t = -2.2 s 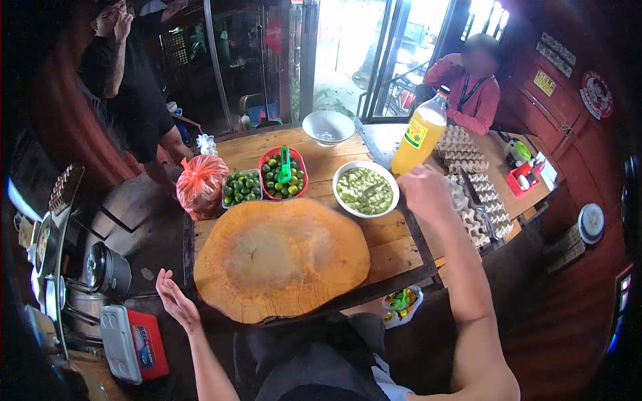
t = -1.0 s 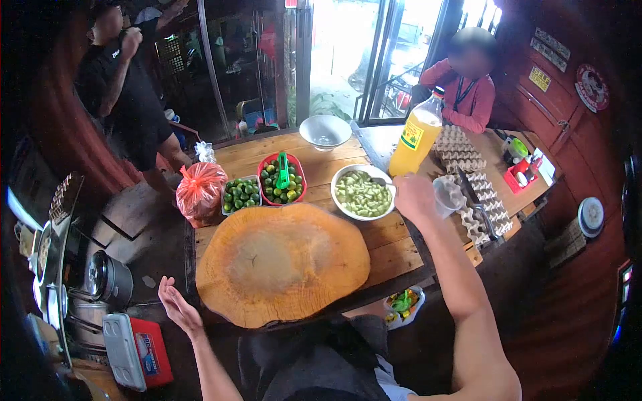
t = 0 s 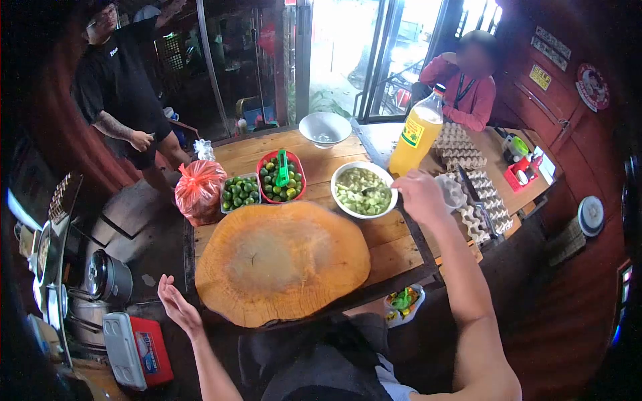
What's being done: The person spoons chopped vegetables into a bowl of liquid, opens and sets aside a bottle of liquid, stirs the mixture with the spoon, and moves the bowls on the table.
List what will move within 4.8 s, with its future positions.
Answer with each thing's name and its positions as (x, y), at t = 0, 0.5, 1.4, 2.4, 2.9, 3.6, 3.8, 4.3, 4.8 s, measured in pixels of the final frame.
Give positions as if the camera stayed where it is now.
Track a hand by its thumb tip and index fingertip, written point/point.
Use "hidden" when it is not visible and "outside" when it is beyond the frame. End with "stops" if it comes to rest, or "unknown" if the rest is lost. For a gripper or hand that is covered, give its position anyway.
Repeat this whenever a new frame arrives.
metal spoon: (380, 188) (380, 198) (388, 183) (370, 199) (371, 183) (364, 189) (365, 162) (385, 176) (380, 188)
right hand: (403, 189)/(394, 187) (403, 202)/(393, 199) (414, 189)/(406, 184) (398, 202)/(390, 198) (388, 186)/(379, 183) (387, 186)/(376, 184) (396, 164)/(385, 159) (403, 173)/(400, 173) (405, 192)/(397, 189)

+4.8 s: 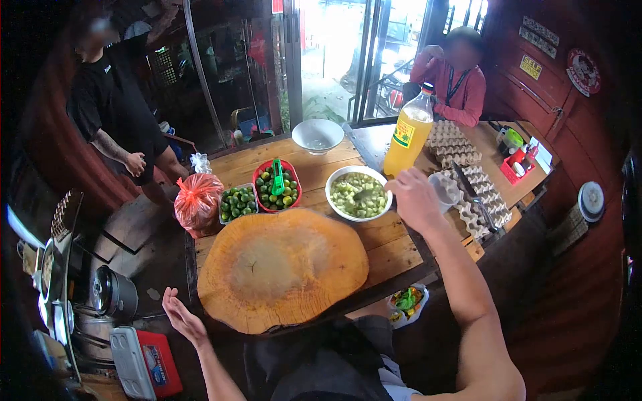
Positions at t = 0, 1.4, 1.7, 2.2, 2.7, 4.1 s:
metal spoon: (373, 190) (385, 201) (374, 206) (375, 183) (370, 185) (386, 190)
right hand: (398, 193)/(390, 190) (410, 197)/(401, 196) (398, 203)/(391, 203) (397, 190)/(390, 186) (390, 189)/(386, 185) (407, 199)/(402, 196)

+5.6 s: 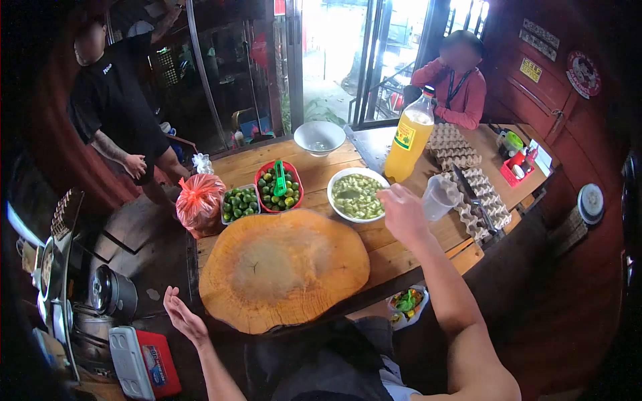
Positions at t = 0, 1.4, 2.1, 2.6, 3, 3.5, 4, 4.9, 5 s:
metal spoon: (373, 194) (385, 187) (390, 186) (390, 186) (390, 187) (391, 177) (329, 135) (258, 138) (259, 140)
white bowl of chopped green vegetables: (359, 195) (359, 195) (359, 195) (359, 195) (359, 196) (358, 188) (293, 139) (236, 152) (236, 155)
right hand: (388, 203)/(381, 197) (408, 196)/(405, 191) (419, 185)/(422, 183) (382, 207)/(381, 190) (382, 209)/(376, 194) (386, 199)/(379, 188) (322, 145)/(317, 142) (253, 153)/(251, 150) (254, 155)/(252, 151)

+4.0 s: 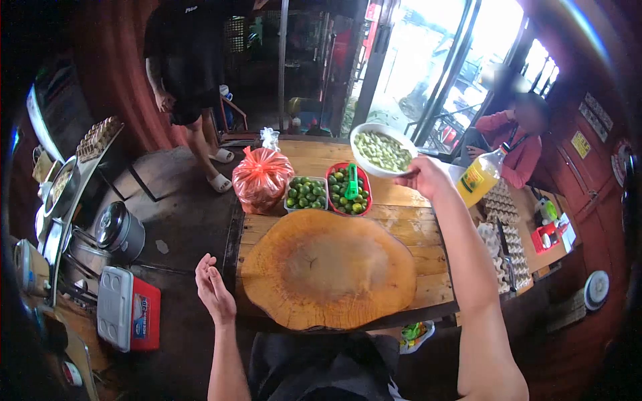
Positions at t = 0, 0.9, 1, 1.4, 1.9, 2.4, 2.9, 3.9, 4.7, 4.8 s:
metal spoon: (413, 158) (337, 134) stops
white bowl of chopped green vegetables: (383, 150) (310, 140) stops
right hand: (408, 166)/(402, 161) (329, 147)/(325, 143) (328, 149)/(325, 145) (326, 150)/(323, 148) (419, 208)/(419, 199) (442, 280)/(452, 267) (446, 283)/(454, 276) (443, 281)/(450, 274) (478, 254)/(484, 248) (480, 252)/(484, 248)

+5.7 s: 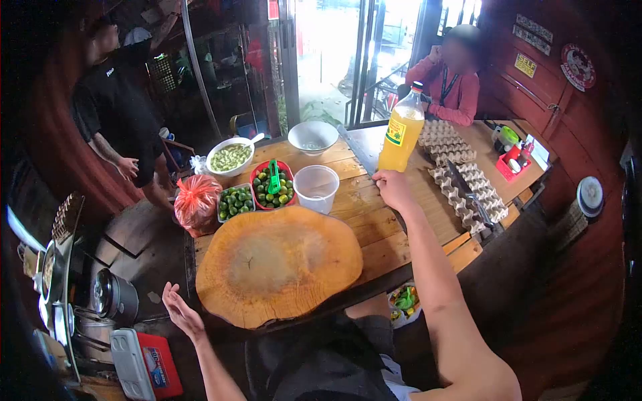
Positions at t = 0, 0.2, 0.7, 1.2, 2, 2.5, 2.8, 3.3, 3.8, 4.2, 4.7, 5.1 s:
left hand: (169, 293)/(168, 283) (169, 294)/(166, 285) (167, 294)/(166, 284) (174, 290)/(174, 282) (142, 258)/(148, 251) (167, 236)/(169, 244) (183, 252)/(178, 258) (184, 247)/(186, 247) stops
right hand: (378, 181)/(374, 176) (380, 181)/(376, 175) (429, 221)/(432, 213) (427, 224)/(433, 218) (426, 224)/(429, 220) (427, 224)/(428, 226) stops

